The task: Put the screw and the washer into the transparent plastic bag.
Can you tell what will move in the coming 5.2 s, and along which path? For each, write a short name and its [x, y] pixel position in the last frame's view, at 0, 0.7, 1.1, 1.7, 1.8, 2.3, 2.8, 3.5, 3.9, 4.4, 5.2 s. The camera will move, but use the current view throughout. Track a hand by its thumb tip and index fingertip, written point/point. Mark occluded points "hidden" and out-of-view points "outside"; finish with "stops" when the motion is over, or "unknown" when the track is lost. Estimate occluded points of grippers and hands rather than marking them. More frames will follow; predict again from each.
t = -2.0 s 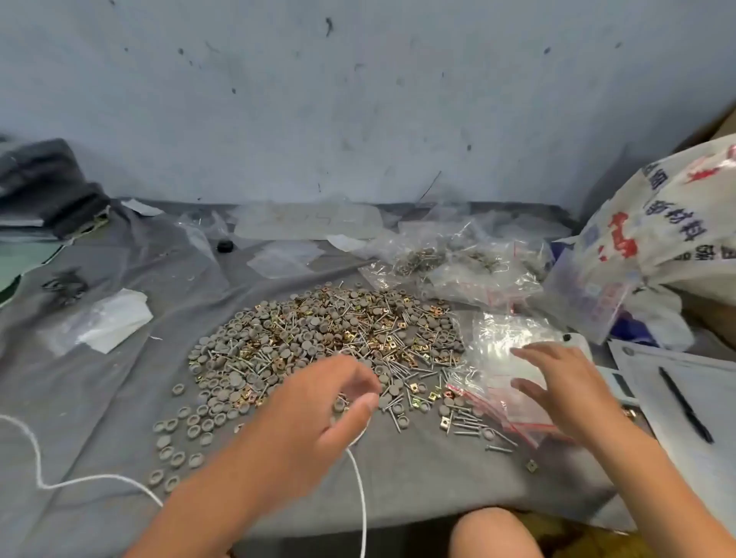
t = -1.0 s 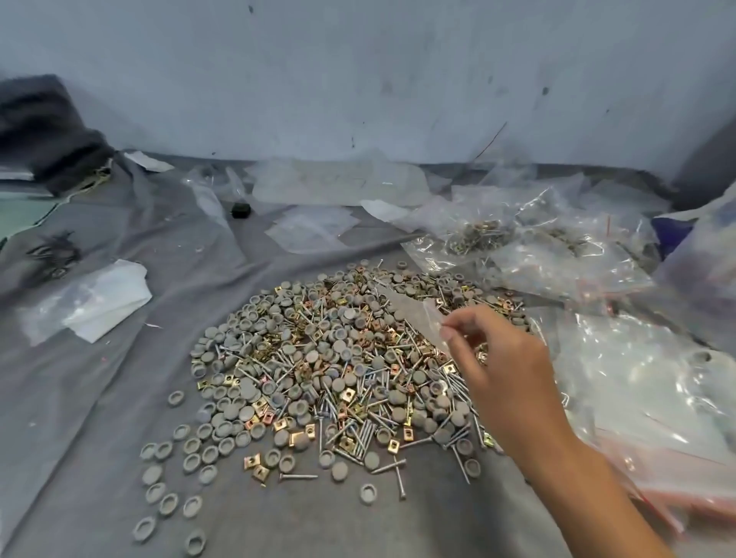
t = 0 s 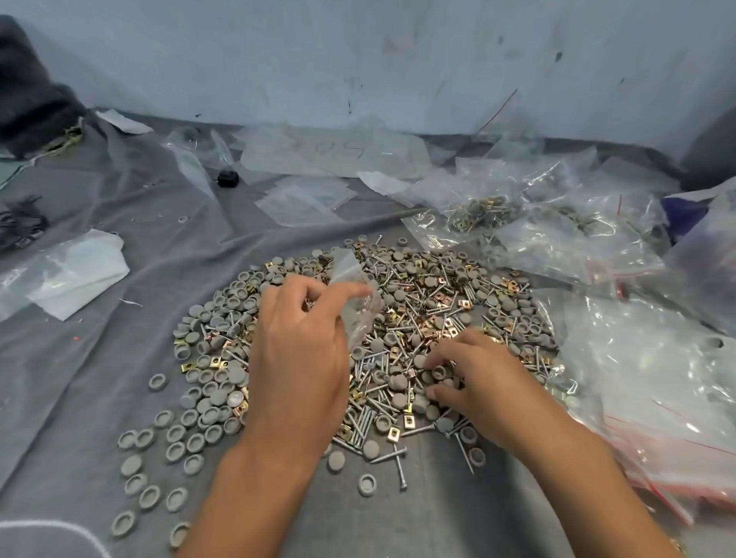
small clear zip bag with red strip: [352, 297] [370, 309] [377, 313] [384, 318] [382, 316] [385, 316] [386, 319] [387, 320] [387, 319] [389, 322] [390, 325]
grey round plastic washers: [437, 375] [443, 325] [397, 322] hidden hidden hidden hidden hidden hidden hidden hidden
silver screw: hidden hidden hidden hidden hidden hidden hidden hidden [450, 389] [415, 325] hidden
left hand: [328, 310]/[361, 284] [387, 329]/[399, 286] [407, 342]/[411, 297] [398, 332]/[404, 289] [394, 329]/[399, 289] [396, 329]/[397, 288] [397, 330]/[399, 287] [397, 331]/[397, 289] [397, 332]/[398, 289] [401, 338]/[401, 292] [403, 339]/[405, 290]
right hand: [419, 389]/[419, 362] [443, 325]/[440, 320] [402, 328]/[409, 300] [441, 312]/[448, 304] [443, 354]/[448, 343] [455, 399]/[449, 377] [468, 386]/[459, 378] [467, 387]/[453, 381] [441, 388]/[449, 380] [424, 329]/[427, 319] [434, 388]/[440, 374]

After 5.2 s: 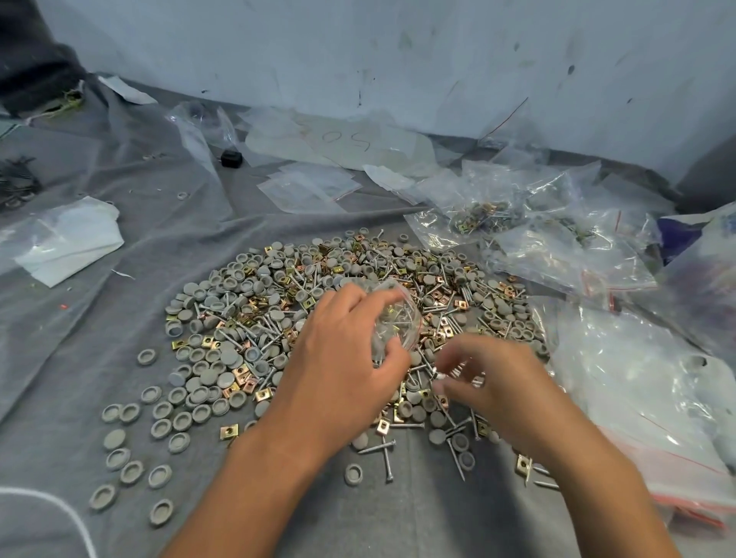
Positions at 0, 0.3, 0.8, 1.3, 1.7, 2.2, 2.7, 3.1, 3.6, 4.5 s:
small clear zip bag with red strip: [391, 318] [391, 318] [389, 322] [388, 316] [387, 320] [379, 322] [383, 322] [398, 326] [402, 328] [394, 322]
silver screw: hidden [436, 405] [397, 323] hidden hidden hidden hidden hidden hidden hidden
small bunch of silver screws: hidden hidden hidden [463, 429] [462, 421] [470, 390] [456, 380] [435, 319] [426, 317] [401, 326]
left hand: [403, 332]/[408, 284] [402, 333]/[408, 286] [405, 338]/[414, 291] [399, 331]/[405, 285] [397, 334]/[404, 287] [391, 337]/[393, 295] [397, 335]/[401, 293] [412, 341]/[418, 289] [416, 344]/[420, 290] [411, 334]/[415, 289]
right hand: [427, 384]/[435, 370] [426, 413]/[425, 394] [410, 325]/[412, 310] [465, 436]/[456, 419] [461, 425]/[453, 423] [466, 401]/[458, 380] [448, 380]/[452, 380] [443, 317]/[445, 320] [433, 316]/[430, 304] [423, 322]/[420, 309]

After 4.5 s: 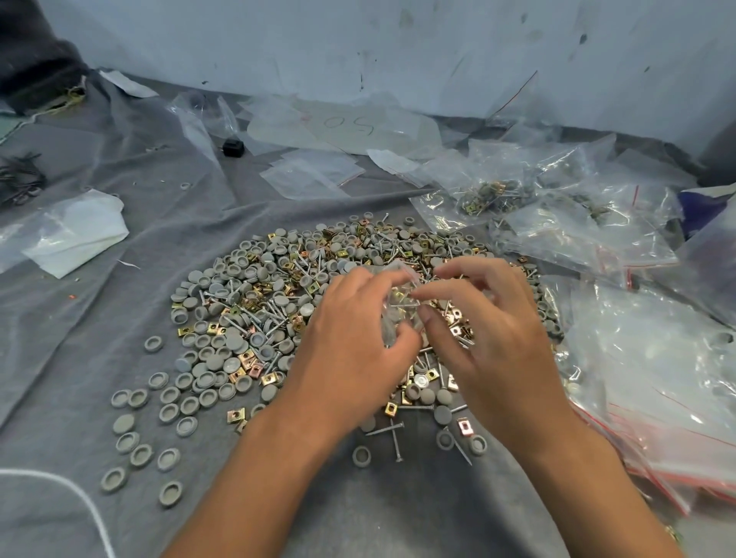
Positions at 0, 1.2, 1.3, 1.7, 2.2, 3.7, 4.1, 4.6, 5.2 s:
small clear zip bag with red strip: [398, 301] [360, 279] [364, 282] [367, 300] [366, 298] [376, 261] [382, 286] [390, 300] [389, 315]
silver screw: [385, 429] [387, 435] [383, 391] [374, 295] [380, 279] hidden hidden hidden hidden
silver screw: hidden hidden hidden hidden hidden [365, 400] [366, 400] [437, 309] [414, 297]
left hand: [416, 313]/[419, 267] [355, 287]/[361, 259] [366, 298]/[368, 262] [383, 324]/[386, 269] [392, 319]/[384, 270] [375, 282]/[364, 274] [376, 297]/[373, 288] [384, 323]/[385, 319] [416, 353]/[417, 348]
right hand: [428, 300]/[424, 288] [390, 426]/[403, 428] [388, 402]/[402, 409] [391, 305]/[389, 298] [399, 283]/[398, 271] [363, 395]/[373, 388] [365, 393]/[358, 385] [440, 313]/[438, 324] [419, 300]/[413, 279]

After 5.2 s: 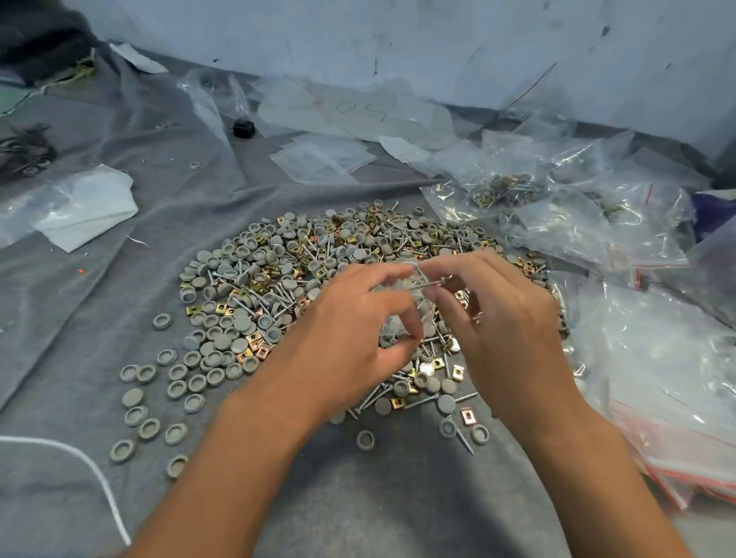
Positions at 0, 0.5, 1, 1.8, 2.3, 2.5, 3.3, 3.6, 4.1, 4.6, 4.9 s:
small clear zip bag with red strip: [400, 301] [344, 219] [351, 260] [367, 270] [370, 273] [367, 273] [393, 287] [391, 287] [388, 277] stops
brass square washers: hidden [400, 406] [402, 352] [378, 377] [374, 383] [416, 329] [405, 279] [407, 287] hidden hidden hidden
brass square washers: hidden hidden hidden hidden hidden hidden hidden hidden hidden [438, 367] [414, 360]
left hand: [425, 341]/[426, 335] [364, 263]/[356, 261] [371, 301]/[368, 295] [388, 313]/[386, 305] [390, 315]/[388, 306] [388, 317]/[386, 311] [411, 346]/[408, 337] [413, 347]/[409, 339] [403, 330]/[401, 323] stops
right hand: [431, 288]/[426, 266] [390, 412]/[386, 387] [390, 348]/[389, 351] [358, 384]/[358, 381] [358, 393]/[361, 384] [416, 332]/[419, 327] [410, 278]/[433, 268] [409, 297]/[399, 262] [398, 400]/[405, 363] [409, 366]/[417, 361] [397, 369]/[392, 344]

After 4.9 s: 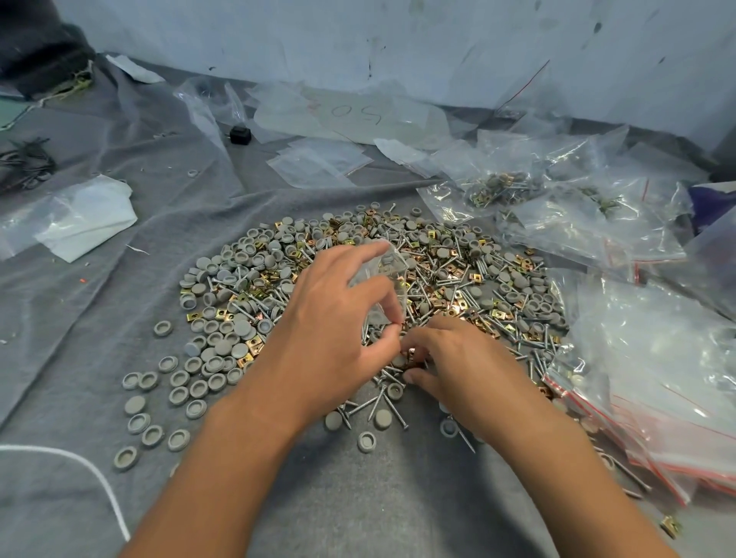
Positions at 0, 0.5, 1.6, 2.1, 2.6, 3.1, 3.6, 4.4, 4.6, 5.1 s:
small clear zip bag with red strip: [382, 278] [381, 281] [381, 281] [384, 286] [388, 288] [384, 292] [386, 290] [395, 278] [395, 302] [395, 302]
brass square washers: [414, 360] [414, 363] [404, 343] [399, 283] [411, 280] hidden hidden hidden hidden hidden
left hand: [403, 331]/[401, 323] [402, 332]/[400, 323] [400, 329]/[396, 321] [403, 343]/[400, 336] [404, 339]/[403, 333] [407, 341]/[401, 333] [405, 337]/[406, 331] [402, 294]/[401, 281] [370, 249]/[360, 238] [385, 264]/[353, 233]
right hand: [396, 370]/[392, 345] [406, 363]/[408, 354] [394, 348]/[392, 340] [409, 281]/[402, 283] [413, 275]/[422, 270] [408, 289]/[400, 275] [440, 360]/[434, 349] [432, 271]/[425, 262] [445, 252]/[453, 226] [445, 263]/[462, 249]

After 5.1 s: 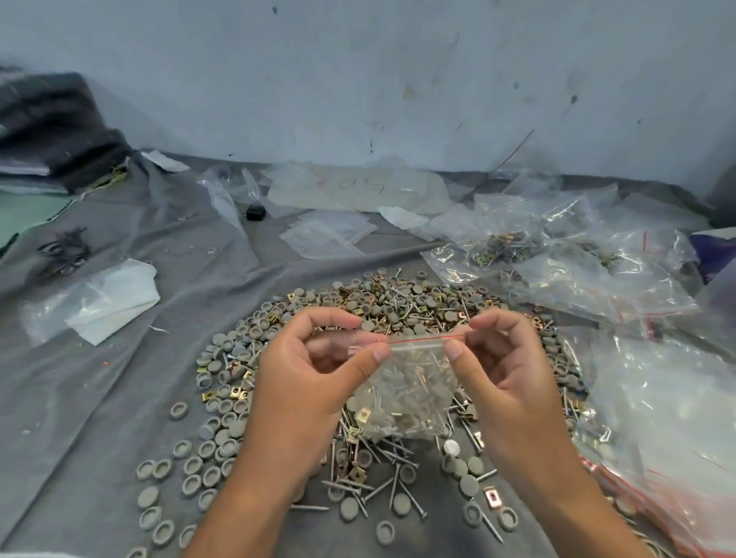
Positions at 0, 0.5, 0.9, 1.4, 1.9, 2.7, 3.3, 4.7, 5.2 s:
small clear zip bag with red strip: [405, 385] [418, 378] [419, 388] [420, 404] [416, 380] [418, 418] [437, 412] [424, 387] [422, 385]
left hand: [393, 350]/[361, 320] [376, 346]/[360, 325] [388, 410]/[377, 364] [406, 441]/[400, 435] [395, 391]/[384, 398] [373, 387]/[368, 380] [360, 372]/[350, 377] [414, 358]/[374, 332] [392, 348]/[344, 333]
right hand: [451, 343]/[466, 329] [464, 339]/[476, 320] [454, 348]/[466, 326] [435, 358]/[445, 334] [386, 412]/[426, 313] [407, 400]/[408, 348] [466, 345]/[458, 363] [457, 346]/[445, 348] [460, 354]/[447, 352]

